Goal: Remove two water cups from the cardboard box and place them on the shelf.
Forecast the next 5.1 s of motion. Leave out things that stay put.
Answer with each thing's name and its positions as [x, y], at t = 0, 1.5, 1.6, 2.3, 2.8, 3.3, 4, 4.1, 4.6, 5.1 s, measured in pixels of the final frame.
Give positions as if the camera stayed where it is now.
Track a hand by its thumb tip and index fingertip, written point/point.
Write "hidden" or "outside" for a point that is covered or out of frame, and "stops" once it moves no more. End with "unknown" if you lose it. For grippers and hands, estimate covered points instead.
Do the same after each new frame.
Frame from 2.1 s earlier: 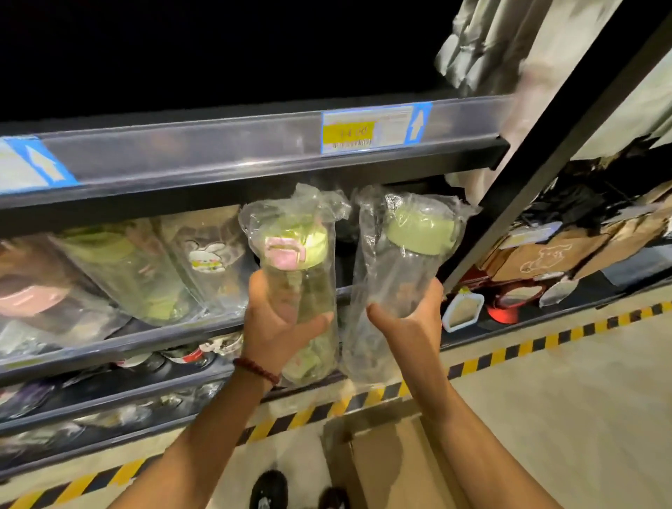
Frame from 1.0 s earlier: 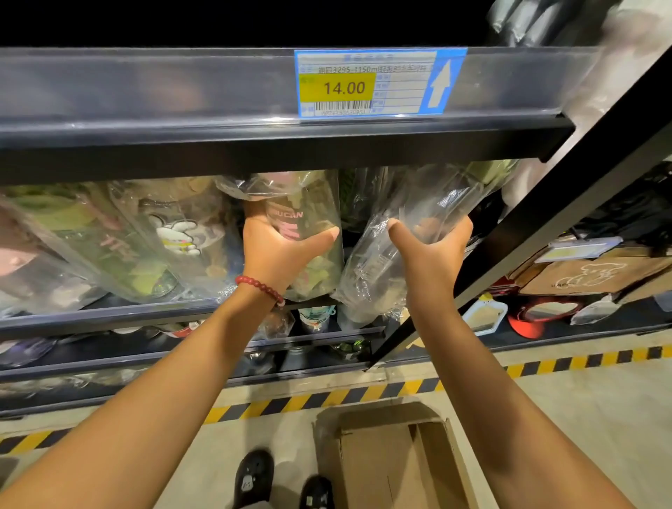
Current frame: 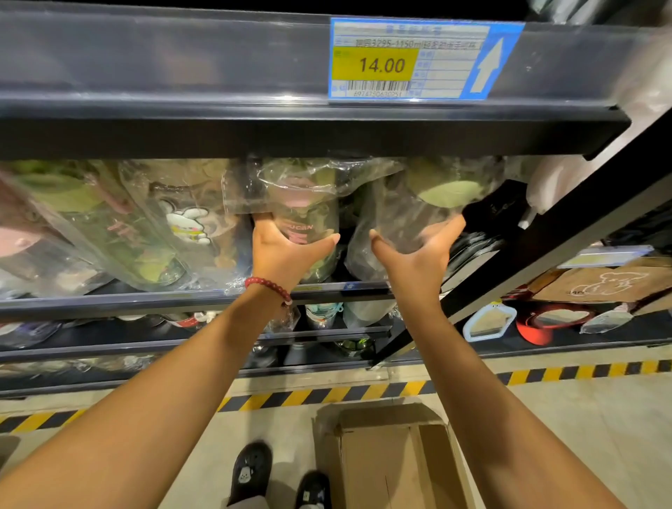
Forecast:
left hand: [339, 231]/[300, 226] [331, 249]/[285, 224] [330, 250]/[285, 223] [330, 252]/[286, 227] [336, 248]/[293, 230] [335, 246]/[291, 235] [321, 281]/[260, 228] [303, 309]/[243, 246] outside outside
right hand: [374, 233]/[429, 211] [382, 227]/[425, 196] [383, 230]/[426, 196] [369, 240]/[408, 215] [378, 245]/[412, 212] [389, 237]/[435, 187] [385, 289]/[423, 236] [385, 310]/[422, 255] outside/[101, 487] outside

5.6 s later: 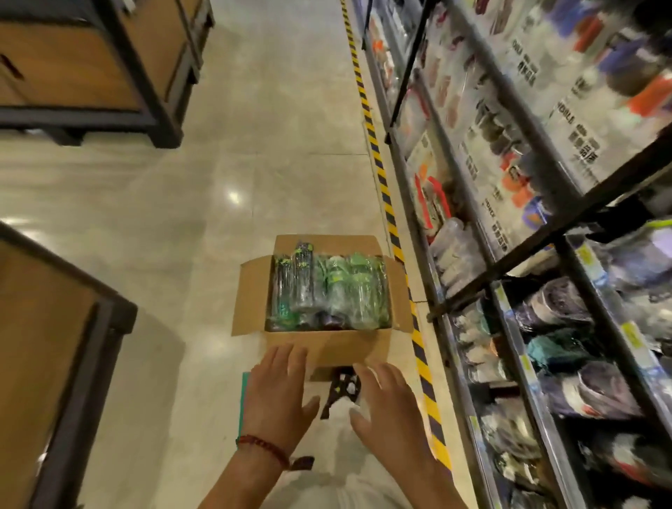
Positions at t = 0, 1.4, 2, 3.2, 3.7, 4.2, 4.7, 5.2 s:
dark Hi bottle with black lid: [304, 276] [300, 274] [331, 244] outside outside outside outside outside
green bottle with plain green band: [363, 291] [361, 286] [390, 252] outside outside outside outside outside
left hand: [318, 431]/[303, 374] [314, 281]/[290, 273] [345, 250]/[322, 242] outside outside outside outside outside
right hand: [346, 442]/[353, 386] [349, 291]/[372, 279] [374, 257]/[398, 245] outside outside outside outside outside

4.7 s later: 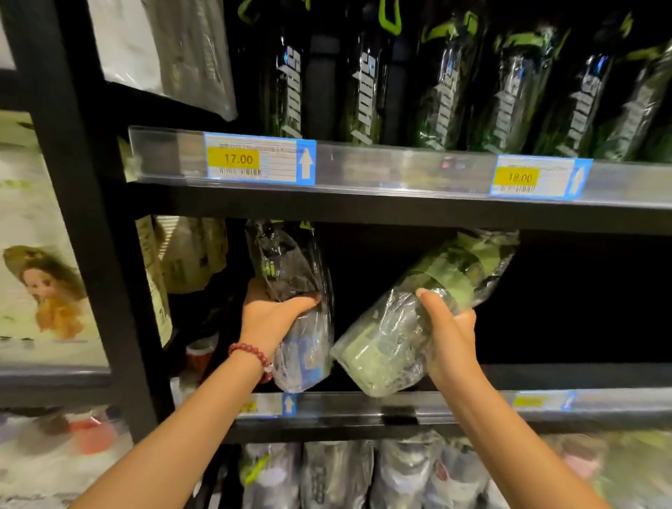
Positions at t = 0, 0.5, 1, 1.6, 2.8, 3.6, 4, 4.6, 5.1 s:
dark Hi bottle with black lid: [295, 304] [274, 304] [275, 311] [274, 306] [272, 296] [269, 289] [273, 281] [273, 278] [278, 283]
green bottle with plain green band: [420, 313] [391, 303] [357, 302] [359, 302] [350, 293] [345, 288] [339, 280] [337, 276] [343, 274]
left hand: [317, 298]/[292, 289] [304, 324]/[267, 309] [292, 344]/[239, 301] [296, 353]/[259, 317] [295, 335]/[236, 311] [303, 337]/[260, 323] [285, 337]/[250, 310] [287, 333]/[254, 300] [298, 352]/[265, 319]
right hand: [416, 292]/[434, 293] [359, 313]/[405, 294] [325, 327]/[377, 281] [335, 346]/[369, 323] [328, 344]/[351, 347] [321, 340]/[353, 347] [312, 332]/[351, 308] [312, 328]/[348, 302] [339, 355]/[351, 322]

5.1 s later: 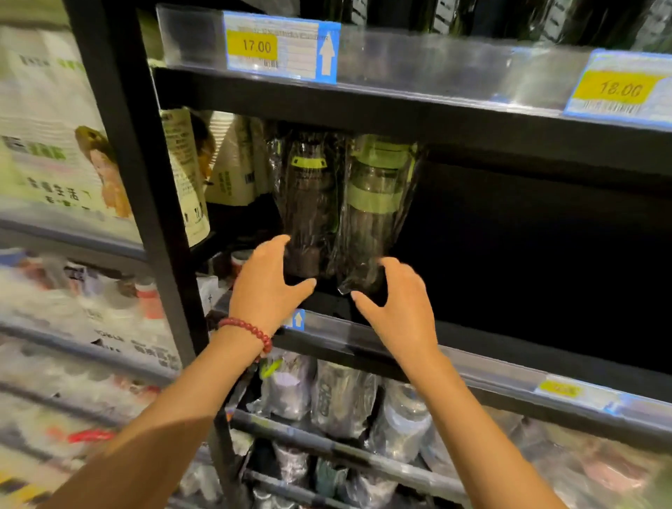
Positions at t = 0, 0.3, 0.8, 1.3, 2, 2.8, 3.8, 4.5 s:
left hand: [314, 276]/[290, 239] [280, 434]/[255, 383] outside unknown
right hand: [352, 288]/[374, 260] [318, 440]/[317, 389] outside outside outside outside outside outside

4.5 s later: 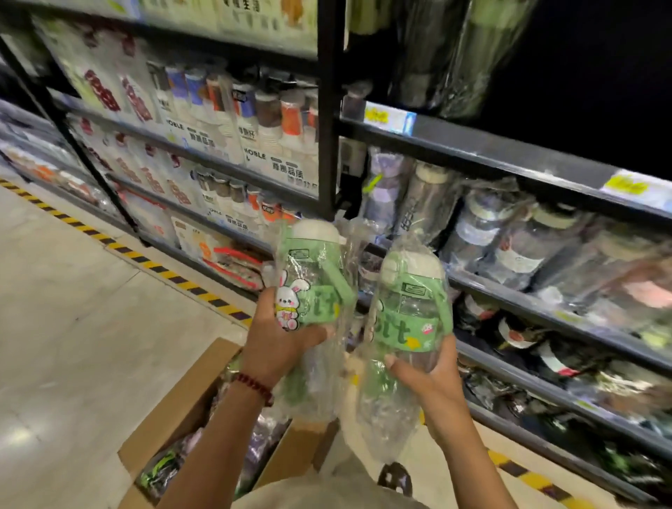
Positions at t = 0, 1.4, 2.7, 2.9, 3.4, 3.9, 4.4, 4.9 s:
white-capped green bottle, rabbit in front: [311, 313] [433, 19] [435, 60] [434, 56] [429, 55] [414, 50] [413, 43] [422, 40]
white-capped green bottle with star sticker: [404, 341] [583, 59] [503, 66] [502, 71] [499, 70] [476, 63] [477, 56] [480, 50]
left hand: [333, 337]/[303, 291] [459, 32]/[422, 12] [436, 85]/[420, 41] [440, 76]/[413, 32] [435, 93]/[414, 57] [421, 88]/[402, 49] [422, 86]/[397, 56] [392, 228]/[377, 199]
right hand: [380, 359]/[421, 313] [552, 59]/[571, 66] [472, 92]/[528, 69] [472, 97]/[529, 74] [463, 104]/[506, 83] [444, 97]/[490, 72] [458, 97]/[495, 71] [431, 236]/[438, 206]

